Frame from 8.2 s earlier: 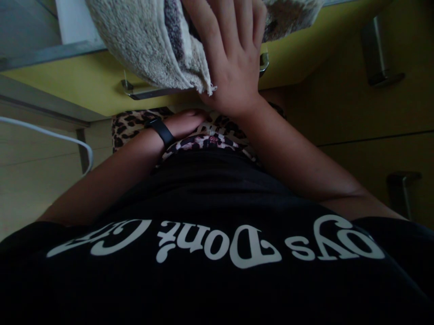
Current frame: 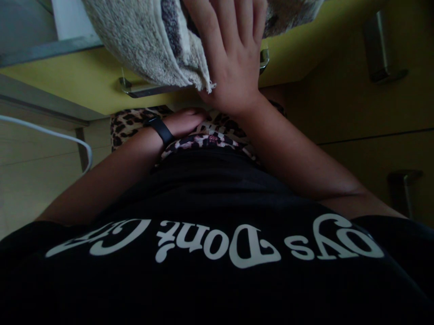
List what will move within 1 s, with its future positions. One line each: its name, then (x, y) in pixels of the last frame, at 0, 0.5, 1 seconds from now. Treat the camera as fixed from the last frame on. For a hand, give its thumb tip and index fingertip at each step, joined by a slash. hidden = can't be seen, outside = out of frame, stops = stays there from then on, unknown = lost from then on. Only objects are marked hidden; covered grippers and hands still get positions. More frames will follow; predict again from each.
right hand: (203, 53)/outside (194, 49)/outside (212, 55)/outside

